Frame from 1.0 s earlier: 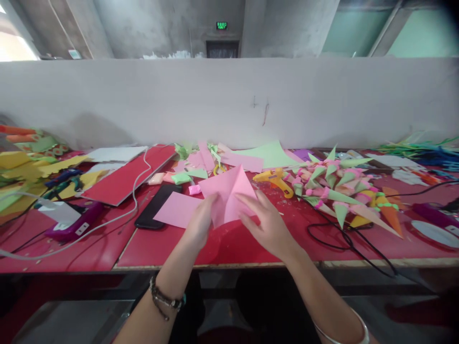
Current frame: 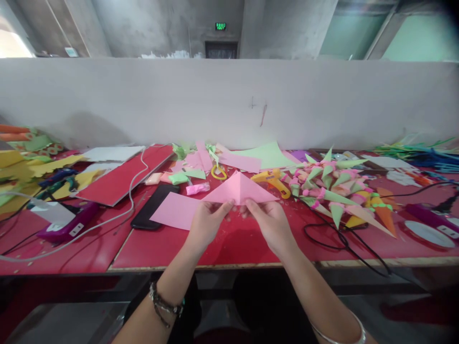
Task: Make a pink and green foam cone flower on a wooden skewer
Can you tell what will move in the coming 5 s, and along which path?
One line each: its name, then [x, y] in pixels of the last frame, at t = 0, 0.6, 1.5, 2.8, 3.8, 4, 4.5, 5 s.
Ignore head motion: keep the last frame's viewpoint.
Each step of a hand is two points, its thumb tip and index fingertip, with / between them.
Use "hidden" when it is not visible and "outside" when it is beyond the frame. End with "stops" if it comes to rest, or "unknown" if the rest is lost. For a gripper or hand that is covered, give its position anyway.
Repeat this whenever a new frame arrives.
pink paper sheet: [239, 190] [242, 200] [232, 206] [249, 219] [235, 213] [241, 213] [242, 209] [241, 204]
left hand: [235, 199]/[235, 213] [233, 210]/[236, 213] [237, 205]/[232, 219] [241, 219]/[232, 243] [228, 208]/[218, 226] [232, 208]/[227, 229] [232, 204]/[223, 224] [231, 204]/[231, 228]
right hand: [245, 199]/[242, 209] [237, 210]/[232, 213] [249, 199]/[251, 196] [243, 207]/[250, 217] [238, 217]/[234, 216] [240, 211]/[240, 215] [249, 204]/[248, 185] [241, 212]/[238, 217]

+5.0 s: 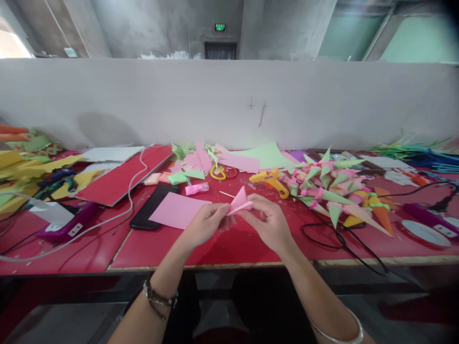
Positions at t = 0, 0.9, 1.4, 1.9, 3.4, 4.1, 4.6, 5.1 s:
pink paper sheet: [179, 210] [179, 210] [179, 210] [179, 210] [191, 232] [239, 246] [261, 234] [256, 225]
left hand: [230, 204]/[230, 227] [246, 224]/[242, 235] [241, 212]/[242, 224] [242, 212]/[242, 227] [206, 268]/[217, 241] [213, 249]/[225, 254] [242, 249]/[247, 222] [248, 243]/[246, 225]
right hand: [240, 211]/[236, 217] [239, 209]/[238, 215] [239, 205]/[241, 214] [247, 200]/[250, 220] [227, 278]/[212, 236] [268, 249]/[253, 249] [279, 251]/[273, 256] [255, 224]/[260, 230]

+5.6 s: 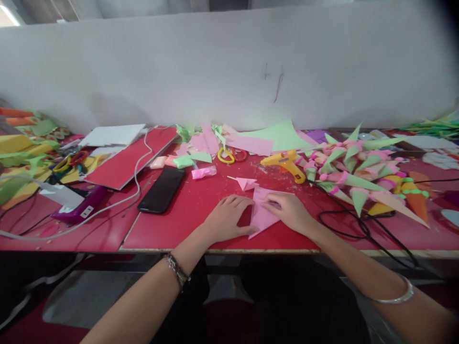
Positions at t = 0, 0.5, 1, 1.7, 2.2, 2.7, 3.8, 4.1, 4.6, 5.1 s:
pink paper sheet: [264, 210] [263, 210] [264, 210] [262, 211] [269, 209] [273, 207] [259, 230] [252, 225] [251, 227] [247, 222]
left hand: [258, 231]/[256, 206] [258, 231]/[256, 205] [258, 236]/[256, 205] [256, 240]/[263, 212] [256, 241]/[264, 212] [254, 236]/[265, 230] [252, 253]/[257, 237] [237, 245]/[239, 243] [239, 245]/[245, 235] [233, 228]/[221, 234]
right hand: [261, 203]/[267, 210] [259, 202]/[264, 208] [259, 202]/[264, 208] [267, 205]/[260, 201] [281, 231]/[265, 230] [308, 219]/[290, 213] [270, 249]/[257, 233] [266, 246]/[253, 236] [258, 246]/[250, 241] [251, 226]/[254, 226]

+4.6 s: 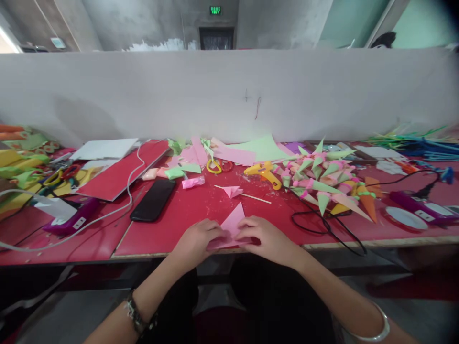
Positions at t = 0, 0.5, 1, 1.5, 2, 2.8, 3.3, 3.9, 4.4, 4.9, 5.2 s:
pink paper sheet: [232, 228] [230, 225] [229, 225] [234, 221] [227, 225] [230, 225] [228, 229] [244, 224] [251, 225] stops
left hand: [224, 247]/[229, 237] [219, 232]/[208, 238] [214, 230]/[206, 236] [216, 240]/[233, 234] [191, 245]/[213, 239] [186, 250]/[210, 239] [205, 249]/[216, 237] [233, 231]/[232, 223] [243, 227]/[242, 209] stops
right hand: [239, 245]/[233, 242] [234, 229]/[237, 229] [234, 228]/[238, 229] [236, 227]/[238, 230] [237, 228]/[228, 216] [270, 238]/[252, 238] [241, 229]/[230, 224] [255, 209]/[245, 216] [251, 210]/[249, 210] [255, 217]/[252, 216] [255, 222]/[252, 213]

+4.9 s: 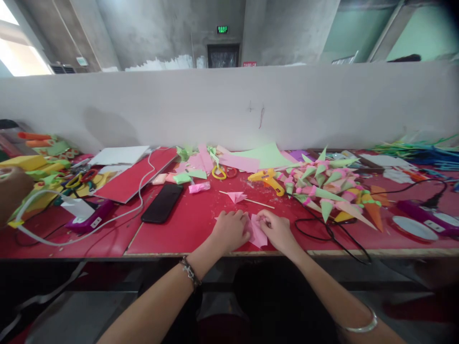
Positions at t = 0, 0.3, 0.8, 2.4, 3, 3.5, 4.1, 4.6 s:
pink paper sheet: [256, 231] [257, 231] [262, 235] [236, 223] [233, 219] [232, 235] [231, 229] [231, 229]
left hand: [249, 231]/[248, 214] [249, 231]/[248, 214] [249, 231]/[248, 213] [219, 180]/[218, 174] [226, 230]/[227, 219] [231, 260]/[237, 236] [222, 241]/[220, 245] [218, 233]/[211, 242]
right hand: [259, 222]/[256, 221] [259, 227]/[255, 218] [271, 236]/[264, 237] [244, 231]/[244, 209] [248, 227]/[240, 203] [245, 238]/[238, 240] [247, 232]/[247, 240] [244, 225]/[251, 235]

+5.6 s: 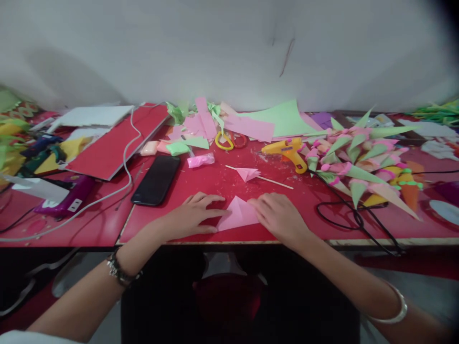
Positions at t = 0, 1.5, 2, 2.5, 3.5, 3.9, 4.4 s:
pink paper sheet: [238, 214] [249, 213] [244, 200] [244, 192] [245, 180] [248, 188] [244, 188]
left hand: [216, 229]/[231, 213] [237, 222]/[240, 203] [228, 186]/[227, 189] [224, 203]/[221, 205] [242, 191]/[243, 193] [242, 197]/[243, 194] [244, 199]/[244, 195]
right hand: [257, 212]/[248, 208] [264, 224]/[258, 198] [265, 210]/[250, 197] [267, 191]/[268, 200] [252, 194]/[249, 201] [248, 198]/[245, 201] [248, 199]/[249, 197]

